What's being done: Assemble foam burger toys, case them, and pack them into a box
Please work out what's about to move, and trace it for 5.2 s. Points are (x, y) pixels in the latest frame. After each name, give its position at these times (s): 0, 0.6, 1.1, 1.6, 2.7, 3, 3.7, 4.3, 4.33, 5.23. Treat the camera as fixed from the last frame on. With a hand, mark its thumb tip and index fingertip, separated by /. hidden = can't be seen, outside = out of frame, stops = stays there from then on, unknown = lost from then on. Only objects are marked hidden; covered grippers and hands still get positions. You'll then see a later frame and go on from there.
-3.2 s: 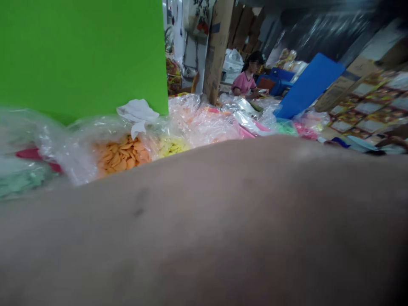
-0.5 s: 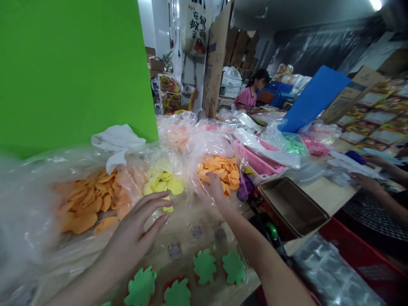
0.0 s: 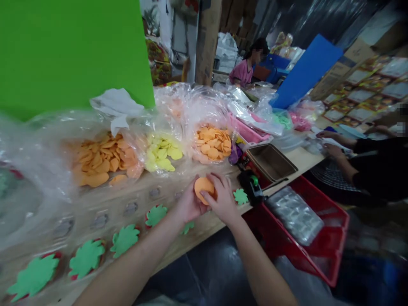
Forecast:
orange foam disc: (203, 187) (232, 214) (242, 192) (241, 196) stops
orange foam disc: hidden hidden hidden hidden (243, 206) (226, 202) stops
orange foam disc: hidden hidden hidden hidden (207, 201) (212, 223) (208, 211) (204, 201) stops
orange foam disc: hidden hidden hidden hidden hidden hidden (197, 219) (184, 210) (183, 210) (184, 221)
left hand: (202, 176)/(213, 181) (226, 209)/(230, 213) (223, 206)/(228, 210) (224, 210)/(225, 208) (206, 197)/(208, 198) (215, 212)/(216, 216) (206, 204)/(207, 205) (193, 215)/(194, 203) (192, 212)/(192, 202) (171, 232)/(176, 218)
right hand: (204, 191)/(207, 176) (239, 215)/(236, 209) (243, 199)/(240, 195) (250, 211)/(249, 201) (247, 207)/(243, 203) (226, 210)/(222, 202) (221, 209)/(218, 207) (209, 219)/(203, 211) (211, 219)/(206, 210) (190, 216)/(187, 215)

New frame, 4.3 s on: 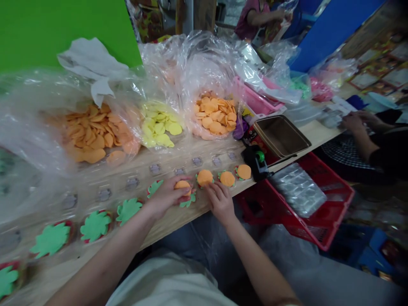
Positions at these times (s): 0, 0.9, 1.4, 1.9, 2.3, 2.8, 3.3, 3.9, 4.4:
orange foam disc: (182, 185) (185, 195) (187, 198) stops
orange foam disc: hidden hidden hidden hidden hidden hidden (176, 165) (150, 193) (155, 194)
orange foam disc: hidden hidden hidden hidden hidden hidden hidden (93, 240) (139, 227)
left hand: (191, 188)/(192, 178) (171, 206)/(176, 193) (184, 220)/(190, 197) (182, 212)/(185, 195) (184, 206)/(191, 196) (179, 208)/(189, 201) (164, 157)/(183, 155) (104, 235)/(115, 222) (147, 233)/(147, 204)
right hand: (212, 194)/(206, 186) (190, 191)/(187, 190) (201, 189)/(196, 183) (205, 122)/(212, 121) (205, 122)/(209, 121) (207, 117)/(209, 117) (178, 162)/(184, 159) (156, 201)/(148, 198) (158, 199)/(161, 187)

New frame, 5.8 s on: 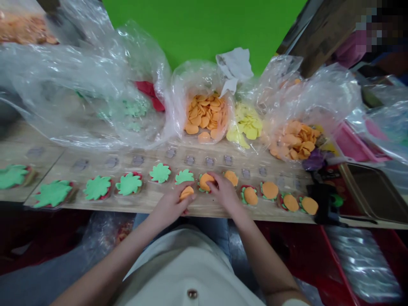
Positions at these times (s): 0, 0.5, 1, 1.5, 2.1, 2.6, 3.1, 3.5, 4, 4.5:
orange foam disc: (187, 193) (195, 198) (184, 194) (184, 183) stops
orange foam disc: hidden hidden hidden (147, 180) (172, 198) (163, 162) (159, 173) stops
left hand: (195, 195)/(196, 185) (202, 202)/(202, 183) (182, 187)/(190, 187) (154, 182)/(154, 176) (171, 200)/(173, 181) (126, 180)/(131, 171) (150, 198)/(153, 179) (159, 198)/(156, 177) unknown
right hand: (209, 182)/(206, 174) (217, 193)/(212, 179) (189, 195)/(189, 188) (184, 184)/(185, 177) (195, 188)/(188, 177) (160, 169)/(161, 168) (170, 194)/(162, 183) (213, 172)/(207, 163) (293, 136)/(298, 134) (304, 131)/(301, 132)

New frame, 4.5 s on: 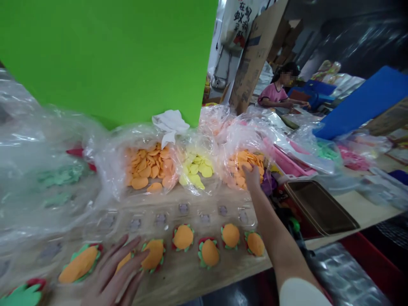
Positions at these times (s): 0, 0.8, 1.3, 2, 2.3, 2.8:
left hand: (138, 274)/(147, 251) outside outside outside outside outside
right hand: (243, 166)/(243, 165) outside outside outside outside outside

